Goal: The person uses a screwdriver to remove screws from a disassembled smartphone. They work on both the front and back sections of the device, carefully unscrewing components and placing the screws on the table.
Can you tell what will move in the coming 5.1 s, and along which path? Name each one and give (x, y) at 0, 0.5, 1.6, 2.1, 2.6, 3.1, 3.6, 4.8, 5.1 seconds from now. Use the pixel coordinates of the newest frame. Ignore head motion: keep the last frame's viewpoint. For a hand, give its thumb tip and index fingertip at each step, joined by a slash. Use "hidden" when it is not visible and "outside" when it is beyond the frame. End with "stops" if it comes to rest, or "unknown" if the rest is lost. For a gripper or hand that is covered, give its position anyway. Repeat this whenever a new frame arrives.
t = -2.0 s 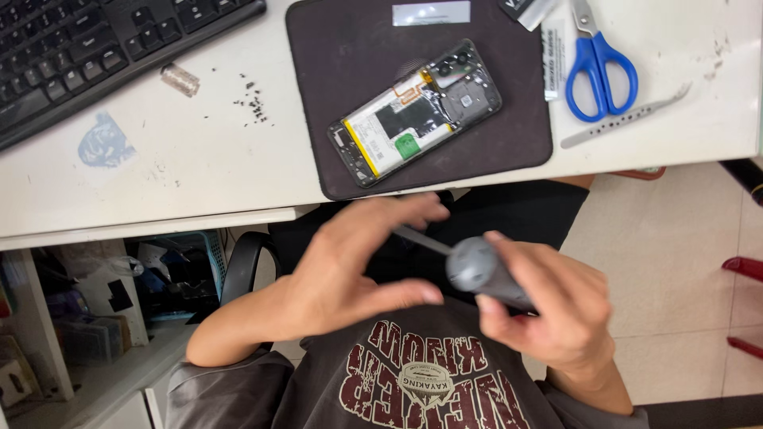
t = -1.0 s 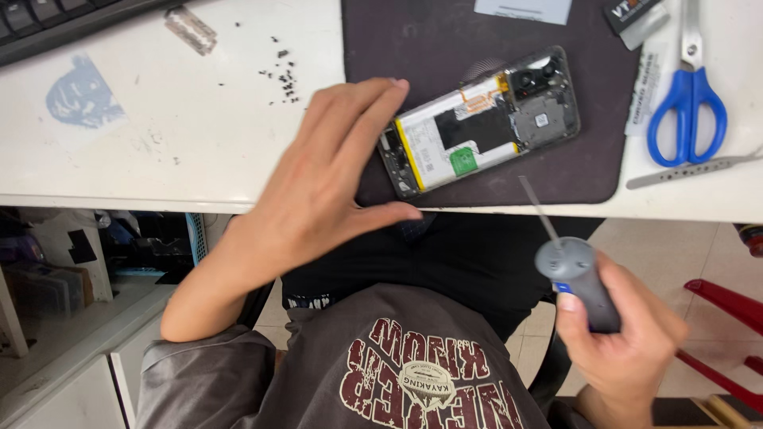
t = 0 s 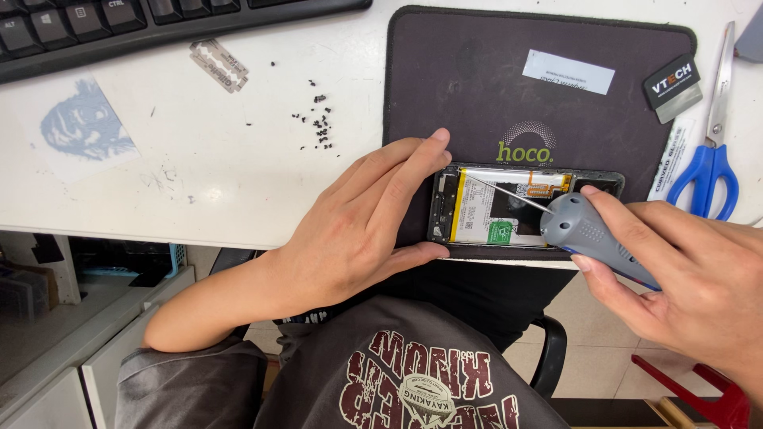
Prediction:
gray electric screwdriver: (590, 234) (576, 233) (575, 239) (573, 240) (559, 255) (572, 248) (571, 245) (568, 258) (568, 256)
right hand: (580, 259)/(590, 196) (567, 260)/(577, 195) (569, 266)/(576, 204) (569, 269)/(575, 206) (553, 288)/(561, 223) (564, 279)/(572, 217) (565, 271)/(573, 211) (566, 288)/(569, 224) (564, 286)/(569, 223)

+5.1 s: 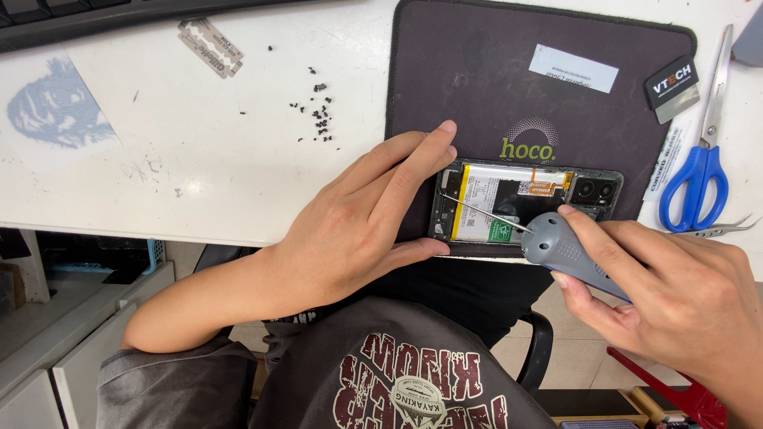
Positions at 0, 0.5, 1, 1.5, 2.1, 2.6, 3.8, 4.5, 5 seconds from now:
opened smartphone with exposed battery: (526, 204) (527, 204) (529, 204) (528, 204) (527, 203) (529, 203) (508, 173) stops
gray electric screwdriver: (569, 250) (567, 245) (566, 250) (570, 247) (566, 245) (571, 246) (622, 320) (546, 318) (520, 325)
left hand: (442, 259)/(450, 125) (443, 259)/(451, 125) (443, 258)/(451, 127) (443, 258)/(452, 126) (444, 257)/(450, 125) (446, 257)/(454, 128) (293, 166)/(295, 150) (417, 259)/(435, 238) (491, 281)/(505, 287)
right hand: (564, 280)/(570, 217) (561, 275)/(568, 212) (560, 279)/(566, 218) (562, 277)/(570, 216) (559, 275)/(569, 215) (568, 274)/(572, 214) (609, 329)/(635, 287) (546, 341)/(542, 282) (518, 344)/(519, 290)

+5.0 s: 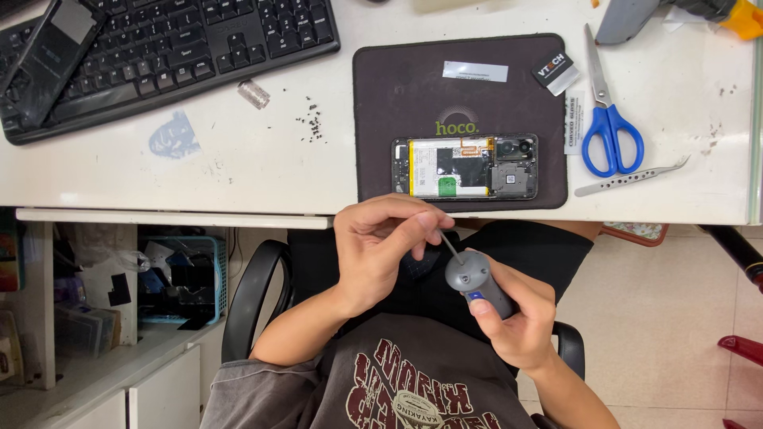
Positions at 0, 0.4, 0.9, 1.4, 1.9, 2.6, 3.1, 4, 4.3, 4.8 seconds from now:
opened smartphone with exposed battery: (465, 167) (465, 167) (465, 167) (477, 175) (482, 179) (483, 180) (478, 177) (471, 175) (469, 174) (466, 172)
gray electric screwdriver: (476, 280) (501, 284) (530, 244) (511, 183) (515, 184) (514, 189) (520, 194) (522, 196) (517, 188) (517, 182)
left hand: (423, 220)/(433, 223) (301, 173)/(320, 177) (280, 135)/(271, 104) (396, 205)/(379, 123) (409, 206)/(394, 122) (408, 206)/(399, 164) (407, 207)/(390, 116) (407, 211)/(376, 104) stops
right hand: (472, 293)/(474, 253) (495, 296)/(499, 257) (523, 259)/(532, 213) (519, 205)/(504, 159) (519, 211)/(508, 163) (518, 216)/(509, 168) (524, 220)/(513, 172) (527, 222)/(515, 174) (520, 213)/(508, 164) (518, 208)/(508, 157)

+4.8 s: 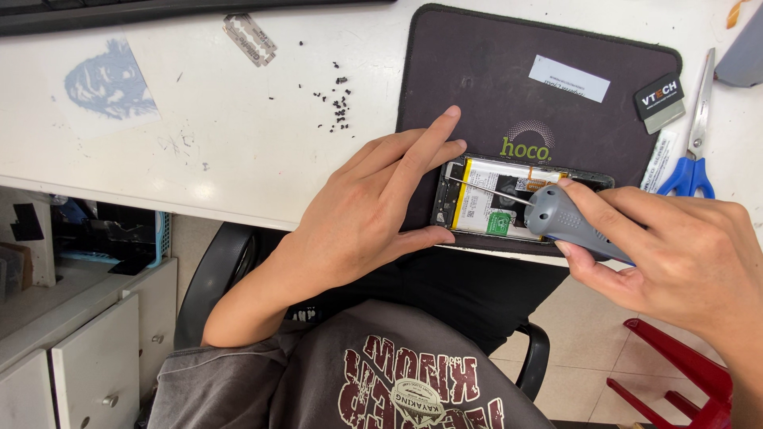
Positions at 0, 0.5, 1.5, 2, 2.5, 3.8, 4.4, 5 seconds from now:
gray electric screwdriver: (571, 219) (571, 219) (574, 223) (570, 218) (578, 214) (588, 267) (676, 308) (639, 277)
left hand: (449, 244)/(450, 111) (449, 244)/(449, 111) (450, 245)/(448, 110) (450, 244)/(447, 105) (450, 243)/(443, 103) (476, 240)/(474, 210) (306, 176)/(314, 187) (335, 118)/(333, 86)
right hand: (563, 246)/(569, 190) (567, 246)/(569, 190) (565, 248)/(575, 189) (565, 247)/(574, 186) (573, 239)/(582, 182) (578, 277)/(593, 225) (648, 309)/(685, 267) (623, 284)/(654, 239)

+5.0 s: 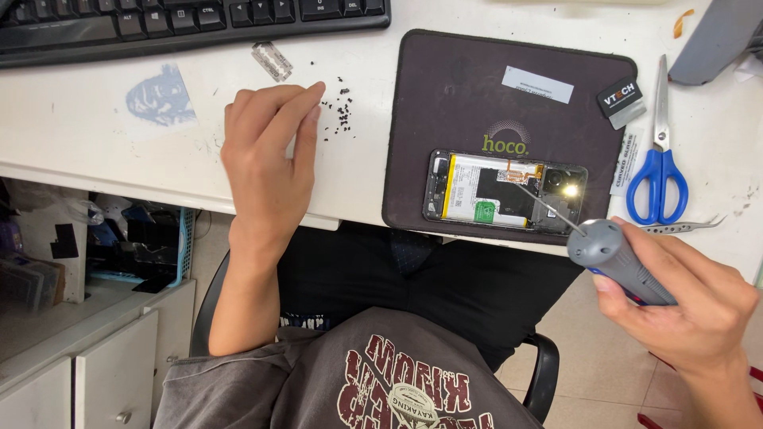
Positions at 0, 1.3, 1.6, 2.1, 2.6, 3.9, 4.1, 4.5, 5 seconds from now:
gray electric screwdriver: (614, 259) (551, 218) (553, 219) (550, 219) (549, 221) (541, 249) (550, 257) (584, 282) (641, 303)
left hand: (328, 114)/(326, 87) (432, 229)/(432, 114) (430, 227)/(433, 113) (429, 228)/(431, 115) (427, 229)/(429, 115) (426, 228)/(442, 134) (427, 231)/(442, 137) (430, 224)/(451, 143) (472, 224)/(511, 154)
right hand: (601, 267)/(624, 221) (550, 245)/(551, 189) (551, 246)/(552, 192) (548, 246)/(548, 190) (548, 248)/(545, 192) (543, 273)/(536, 224) (554, 283)/(547, 233) (587, 303)/(590, 254) (619, 303)/(651, 270)

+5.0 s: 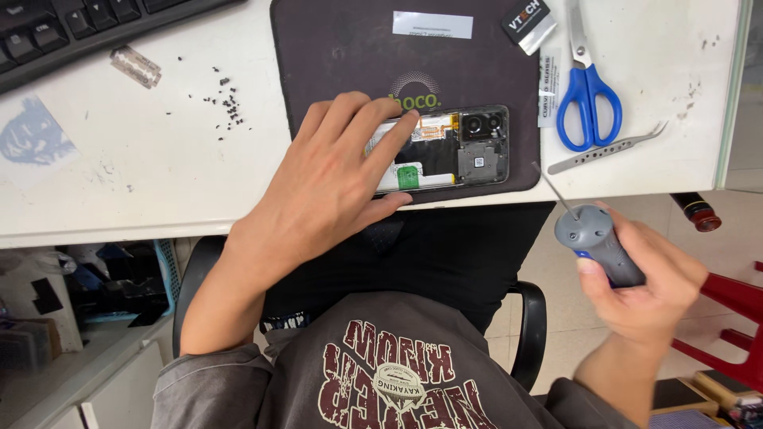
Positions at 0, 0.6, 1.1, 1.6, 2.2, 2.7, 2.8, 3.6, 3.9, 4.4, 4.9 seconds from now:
opened smartphone with exposed battery: (427, 153) (435, 147) (430, 146) (428, 148) (428, 148) (426, 148) (426, 147) (438, 147) (438, 147) (443, 143) (434, 119)
gray electric screwdriver: (597, 243) (568, 251) (572, 229) (569, 226) (570, 225) (540, 218) (540, 217) (538, 254) (535, 270) (612, 210) (592, 209)
left hand: (397, 198)/(408, 115) (399, 192)/(407, 110) (393, 195)/(401, 113) (392, 195)/(401, 112) (390, 192)/(400, 112) (376, 190)/(396, 108) (376, 190)/(396, 108) (451, 234)/(446, 198) (420, 192)/(416, 196) (409, 190)/(411, 97) (425, 178)/(390, 96)
right hand: (576, 248)/(601, 206) (565, 260)/(578, 223) (573, 246)/(581, 204) (569, 241)/(571, 201) (575, 243)/(573, 199) (551, 235)/(545, 190) (552, 235)/(544, 191) (525, 267)/(544, 222) (525, 278)/(547, 240) (595, 217)/(632, 175) (575, 216)/(608, 166)

